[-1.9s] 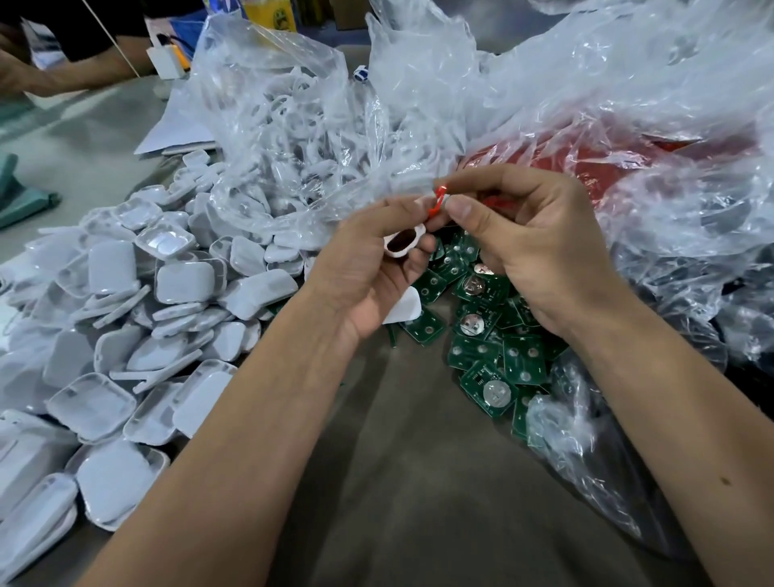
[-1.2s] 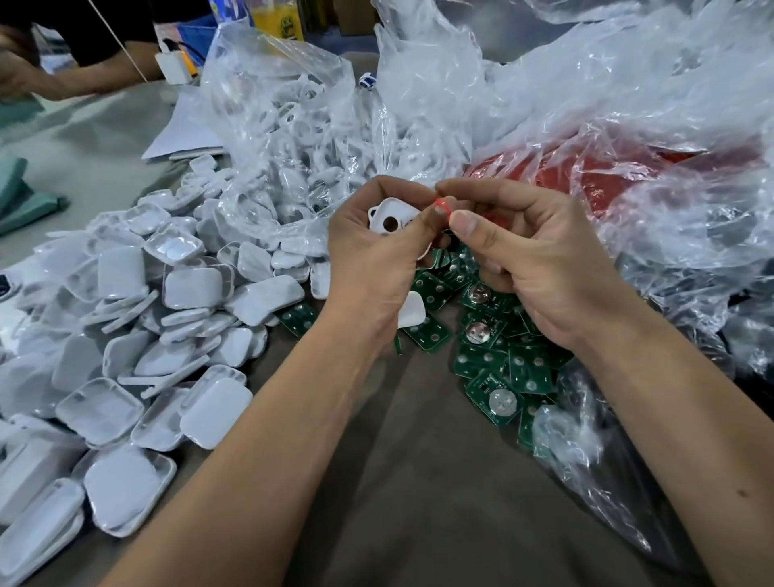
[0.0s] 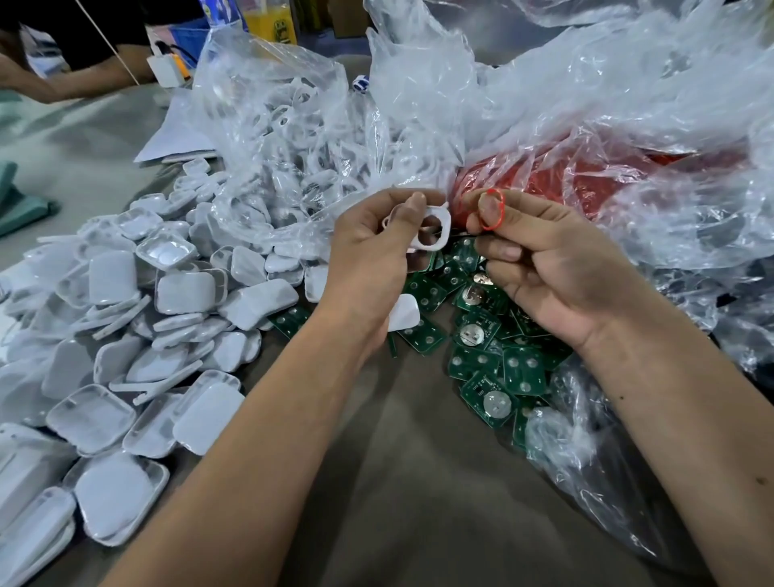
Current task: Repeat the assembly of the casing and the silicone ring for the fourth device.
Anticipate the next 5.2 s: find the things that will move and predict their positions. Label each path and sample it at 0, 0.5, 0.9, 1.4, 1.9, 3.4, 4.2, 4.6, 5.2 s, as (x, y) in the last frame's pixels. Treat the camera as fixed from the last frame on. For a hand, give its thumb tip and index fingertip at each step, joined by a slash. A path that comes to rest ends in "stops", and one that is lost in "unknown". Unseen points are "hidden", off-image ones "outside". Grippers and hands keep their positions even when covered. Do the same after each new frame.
white plastic casing with holes: (423, 226) (432, 235) (436, 247) (429, 244) (424, 236) (448, 240) (450, 241) (445, 240) (427, 228)
red silicone ring: (491, 209) (468, 232) (461, 232) (473, 234) (478, 231) (467, 235) (458, 234) (456, 233) (436, 224)
left hand: (413, 204)/(439, 212) (425, 222)/(411, 225) (427, 227)/(439, 226) (400, 227)/(400, 238) (448, 248)/(441, 221) (455, 267)/(449, 230) (468, 254)/(458, 224) (463, 261)/(454, 220) (448, 247)/(433, 219)
right hand: (482, 212)/(467, 211) (463, 225)/(459, 214) (459, 223)/(454, 217) (466, 225)/(459, 214) (474, 225)/(467, 218) (469, 223)/(465, 221) (470, 227)/(468, 223) (470, 225)/(468, 223) (455, 223)/(442, 208)

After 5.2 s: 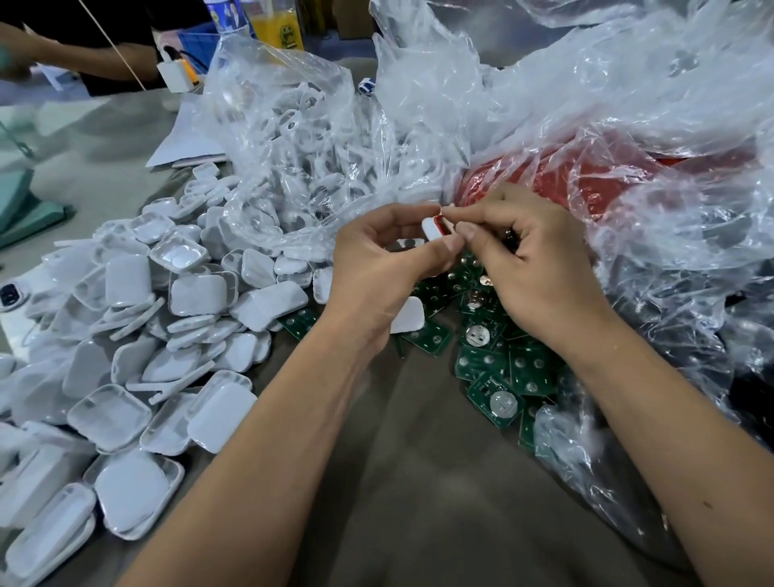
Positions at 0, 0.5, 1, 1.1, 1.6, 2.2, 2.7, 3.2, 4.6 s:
white plastic casing with holes: (433, 230) (447, 254) (461, 239) (461, 241) (444, 268) (445, 274) (441, 278) (453, 256) (460, 235)
red silicone ring: (441, 225) (441, 245) (450, 228) (450, 230) (443, 252) (440, 260) (447, 250) (454, 239) (452, 230)
left hand: (454, 248)/(439, 221) (437, 271)/(455, 227) (460, 249)/(456, 213) (460, 251)/(456, 216) (435, 260)/(448, 251) (428, 262)/(446, 261) (429, 260)/(440, 268) (438, 231)/(453, 224) (452, 242)/(450, 230)
right hand: (461, 224)/(448, 210) (453, 245)/(448, 255) (467, 220)/(450, 240) (467, 220)/(450, 243) (450, 250)/(450, 245) (452, 256)/(452, 265) (449, 262)/(444, 264) (463, 239)/(460, 255) (467, 225)/(471, 231)

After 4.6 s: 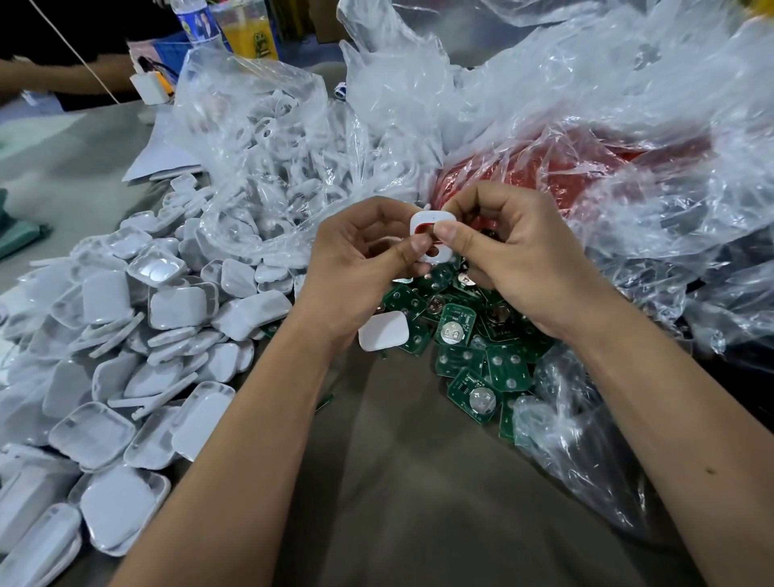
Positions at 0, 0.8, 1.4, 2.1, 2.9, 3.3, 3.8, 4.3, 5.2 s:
white plastic casing with holes: (433, 235) (408, 233) (390, 238) (389, 241) (393, 236) (406, 242) (404, 250) (419, 232) (432, 221)
red silicone ring: (426, 230) (405, 242) (393, 250) (391, 251) (396, 245) (412, 253) hidden hidden hidden
black round button: hidden hidden (439, 236) (422, 241) (439, 224) (435, 229) (430, 234) (425, 240) (444, 224)
left hand: (426, 242)/(423, 230) (404, 235)/(404, 229) (379, 240)/(372, 225) (370, 240)/(368, 229) (371, 226)/(369, 225) (389, 239)/(379, 240) (398, 241)/(396, 233) (405, 231)/(392, 237) (429, 234)/(419, 234)
right hand: (440, 225)/(444, 230) (420, 239)/(431, 199) (448, 251)/(442, 220) (428, 250)/(428, 235) (427, 246)/(436, 221) (425, 246)/(432, 234) (423, 240)/(408, 223) (424, 247)/(440, 226) (446, 237)/(432, 225)

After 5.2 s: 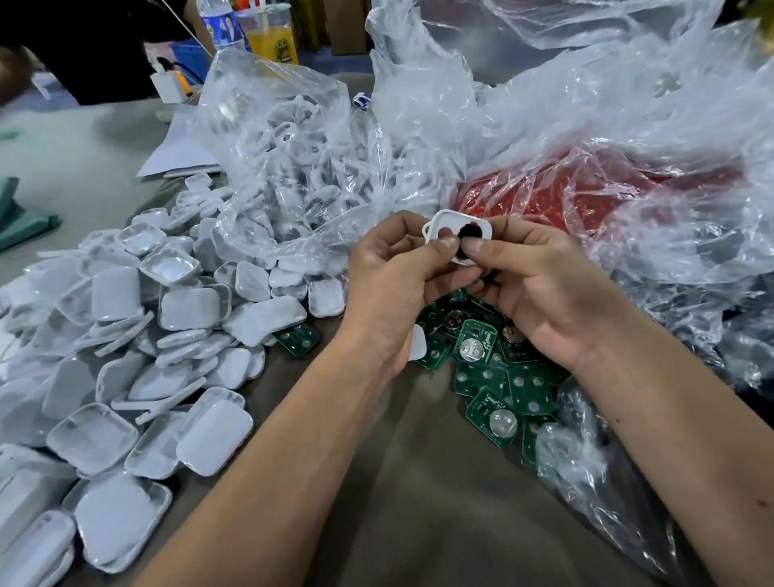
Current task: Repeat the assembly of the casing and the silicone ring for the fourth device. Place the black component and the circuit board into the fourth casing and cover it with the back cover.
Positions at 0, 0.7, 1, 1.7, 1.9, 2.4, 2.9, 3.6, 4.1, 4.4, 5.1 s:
white plastic casing with holes: (458, 235) (449, 238) (449, 228) (457, 253) (459, 251) (459, 253) (458, 253) (458, 253) (433, 250) (439, 255) (453, 268)
black round button: (469, 238) (460, 246) (464, 236) (468, 264) (468, 263) (466, 264) (466, 265) (466, 263) (442, 262) (446, 266) (460, 278)
small white round button: hidden hidden hidden hidden hidden hidden hidden hidden (473, 235) (467, 242) (454, 258)
left hand: (454, 248)/(446, 247) (450, 263)/(445, 250) (449, 237)/(451, 236) (463, 262)/(456, 229) (460, 265)/(463, 230) (458, 266)/(463, 229) (458, 268)/(463, 229) (456, 268)/(463, 227) (433, 267)/(437, 228) (438, 270)/(444, 231) (448, 277)/(462, 232)
right hand: (472, 252)/(455, 239) (459, 250)/(458, 240) (461, 240)/(469, 239) (627, 120)/(619, 117) (635, 144)/(629, 146) (647, 109)/(640, 109) (669, 125)/(687, 99) (672, 28)/(664, 29) (477, 246)/(464, 226) (477, 238)/(481, 229) (456, 254)/(457, 246)

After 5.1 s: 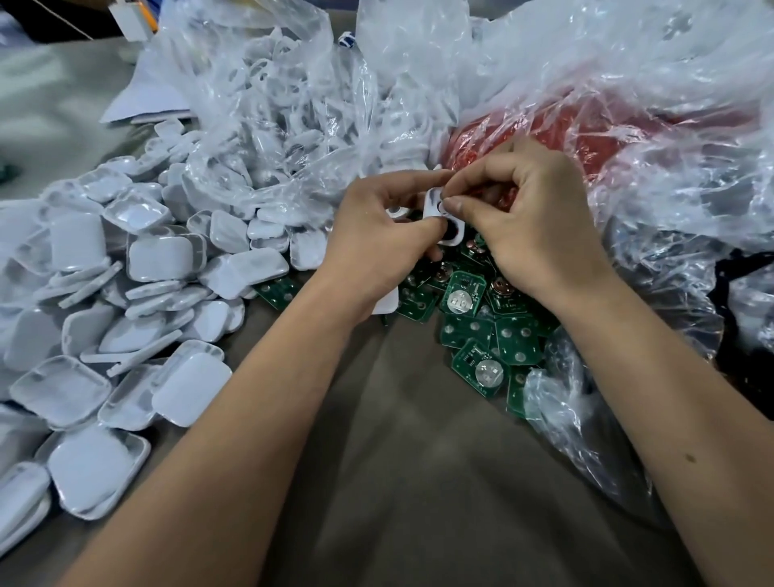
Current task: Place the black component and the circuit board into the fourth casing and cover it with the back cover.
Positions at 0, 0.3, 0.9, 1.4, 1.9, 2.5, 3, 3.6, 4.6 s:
white plastic casing with holes: (443, 217) (444, 216) (445, 221) (444, 221) (448, 218) (455, 208) (476, 187) (451, 173) (407, 154)
black round button: (450, 228) (449, 228) (451, 233) (451, 234) (454, 232) (464, 224) (478, 200) (457, 185) (412, 161)
small white round button: (444, 206) (450, 205) (448, 212) (447, 212) (445, 207) (454, 195) hidden hidden (402, 149)
left hand: (437, 227)/(452, 177) (440, 226)/(456, 174) (437, 231)/(457, 180) (438, 233)/(458, 184) (443, 232)/(454, 186) (452, 220)/(459, 176) (458, 185)/(482, 160) (446, 171)/(461, 144) (391, 141)/(414, 137)
right hand: (446, 202)/(447, 193) (450, 198)/(451, 190) (452, 208)/(450, 201) (450, 208)/(448, 199) (445, 206)/(458, 189) (456, 196)/(463, 200) (473, 172)/(482, 168) (461, 151)/(457, 159) (483, 99)/(476, 97)

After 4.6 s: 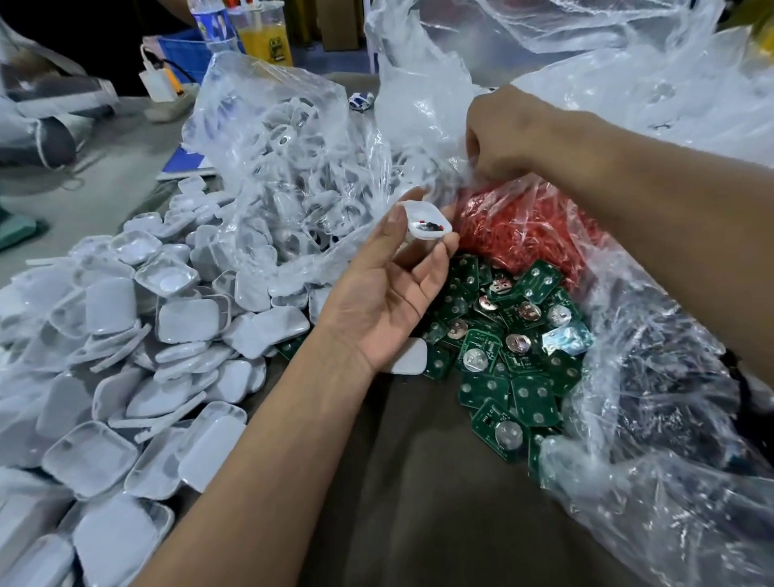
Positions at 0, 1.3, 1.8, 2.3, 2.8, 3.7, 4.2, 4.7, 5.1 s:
white plastic casing with holes: (423, 220) (444, 233) (455, 238) (445, 228) (457, 234) (472, 254) stops
black round button: (428, 226) (448, 243) (460, 246) (459, 246) (458, 247) (469, 266) stops
small white round button: (418, 215) (440, 226) hidden hidden hidden hidden hidden hidden hidden
translucent white silicone pad: hidden (490, 207) (460, 227) (447, 228) (459, 234) (472, 249) stops
left hand: (409, 212)/(428, 203) (436, 230)/(447, 205) (442, 231)/(463, 221) (437, 225)/(448, 208) (443, 230)/(468, 212) (457, 245)/(483, 242) stops
right hand: (489, 161)/(482, 160) (505, 216)/(515, 206) (486, 228)/(484, 221) (475, 242)/(464, 233) (479, 241)/(481, 230) (486, 245)/(491, 243) (479, 248)/(492, 246) (482, 249)/(495, 247) (477, 250)/(490, 237)

